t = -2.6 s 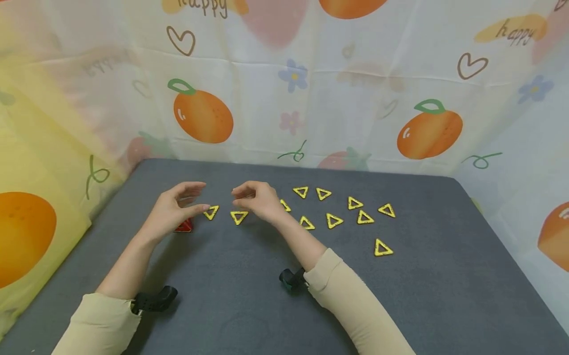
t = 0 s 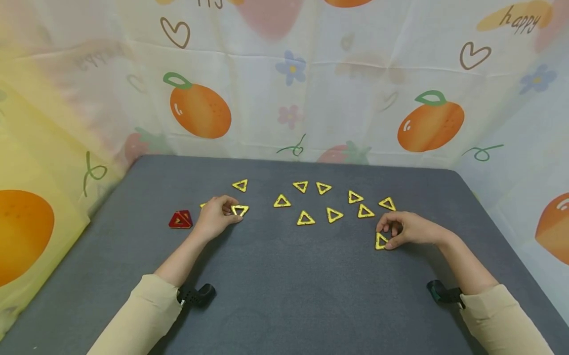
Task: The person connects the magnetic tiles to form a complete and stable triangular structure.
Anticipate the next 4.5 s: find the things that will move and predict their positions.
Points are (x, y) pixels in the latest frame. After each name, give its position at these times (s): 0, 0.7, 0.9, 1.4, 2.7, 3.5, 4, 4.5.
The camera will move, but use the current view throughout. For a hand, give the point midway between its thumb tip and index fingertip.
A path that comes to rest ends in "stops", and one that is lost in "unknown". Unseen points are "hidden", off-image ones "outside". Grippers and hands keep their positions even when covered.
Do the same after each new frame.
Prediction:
yellow and red triangular magnetic tile: (240, 210) (250, 212) (262, 217) (295, 237) (309, 250) stops
yellow and red triangular magnetic tile: (382, 243) (382, 243) (382, 243) (382, 243) (382, 243) (381, 242) (382, 239) (370, 227)
left hand: (235, 210) (241, 205) (254, 211) (289, 231) (302, 248) stops

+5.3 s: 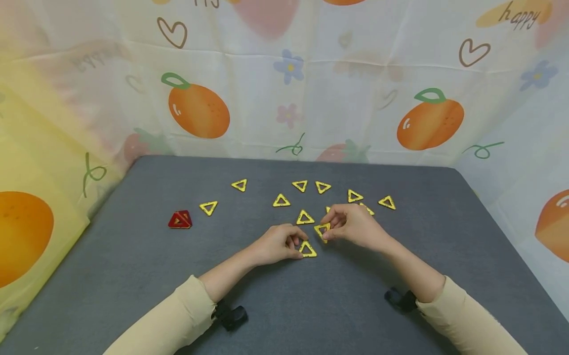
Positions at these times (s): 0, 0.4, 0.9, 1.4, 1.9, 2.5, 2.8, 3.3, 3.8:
yellow and red triangular magnetic tile: (323, 232) (317, 236) (314, 241) stops
left hand: (300, 248) (300, 249) (300, 249) (300, 249) (299, 250) (298, 249) (294, 243) (250, 197) (208, 194)
right hand: (316, 231) (310, 234) (309, 241) (304, 246) stops

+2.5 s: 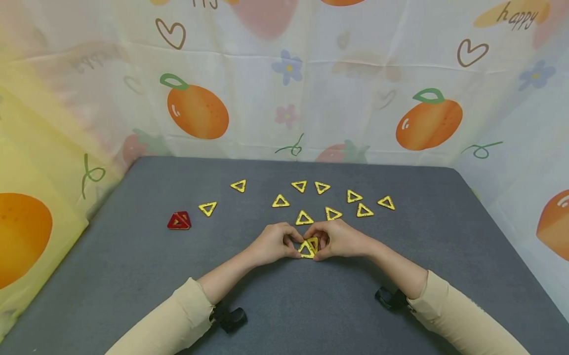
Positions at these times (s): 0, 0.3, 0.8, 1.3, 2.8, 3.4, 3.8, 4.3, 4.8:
left hand: (297, 250) (293, 243) (249, 198) (207, 195) (204, 203) (208, 205) (211, 210) (213, 209) (216, 208)

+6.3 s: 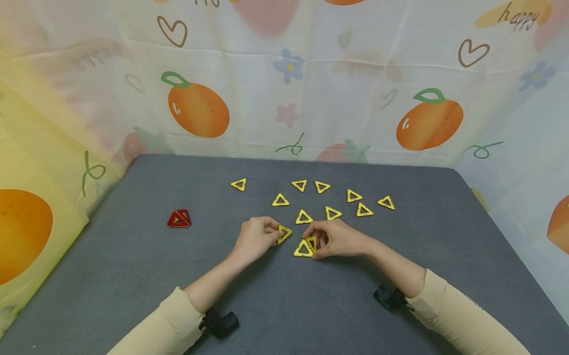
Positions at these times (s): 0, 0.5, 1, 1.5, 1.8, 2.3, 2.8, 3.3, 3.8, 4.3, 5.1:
yellow and red triangular magnetic tile: (283, 235) (291, 240) (298, 242) stops
left hand: (278, 231) (287, 238) (293, 243) (295, 244) (297, 246) (297, 246) (297, 247) (297, 247) (292, 239) (292, 215) (300, 214)

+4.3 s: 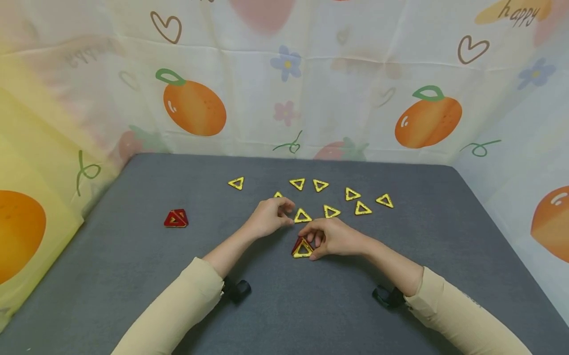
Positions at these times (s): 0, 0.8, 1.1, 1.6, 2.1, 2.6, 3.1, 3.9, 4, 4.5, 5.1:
yellow and red triangular magnetic tile: (302, 216) (303, 216) (302, 215) (297, 214) (292, 216) (289, 221) (299, 232) (302, 247) stops
left hand: (290, 214) (298, 213) (298, 213) (295, 213) (292, 220) (286, 219) (295, 229) (298, 242) (299, 243) (298, 244) (295, 246)

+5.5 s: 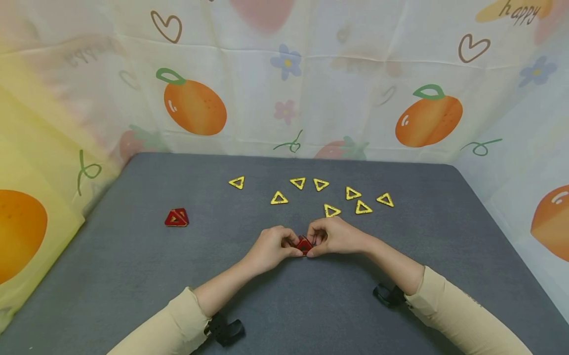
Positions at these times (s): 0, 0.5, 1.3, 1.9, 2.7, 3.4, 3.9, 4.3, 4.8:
yellow and red triangular magnetic tile: (304, 249) (303, 250) (283, 240) (243, 223) (209, 212) (209, 216) stops
yellow and red triangular magnetic tile: (308, 243) (307, 243) (286, 234) (247, 216) (213, 206) (212, 209) (212, 211) stops
yellow and red triangular magnetic tile: (300, 243) (300, 242) (279, 233) (240, 217) (207, 206) (206, 209) (206, 211) (206, 211) hidden
yellow and red triangular magnetic tile: (303, 246) (302, 246) (282, 237) (242, 220) (208, 209) (208, 213) (208, 215) stops
left hand: (296, 250) (295, 251) (275, 240) (234, 222) (201, 207) (200, 209) (201, 208) (201, 209) (210, 200)
right hand: (304, 251) (303, 251) (283, 241) (244, 224) (211, 213) (211, 215) (211, 215) (211, 215) (218, 205)

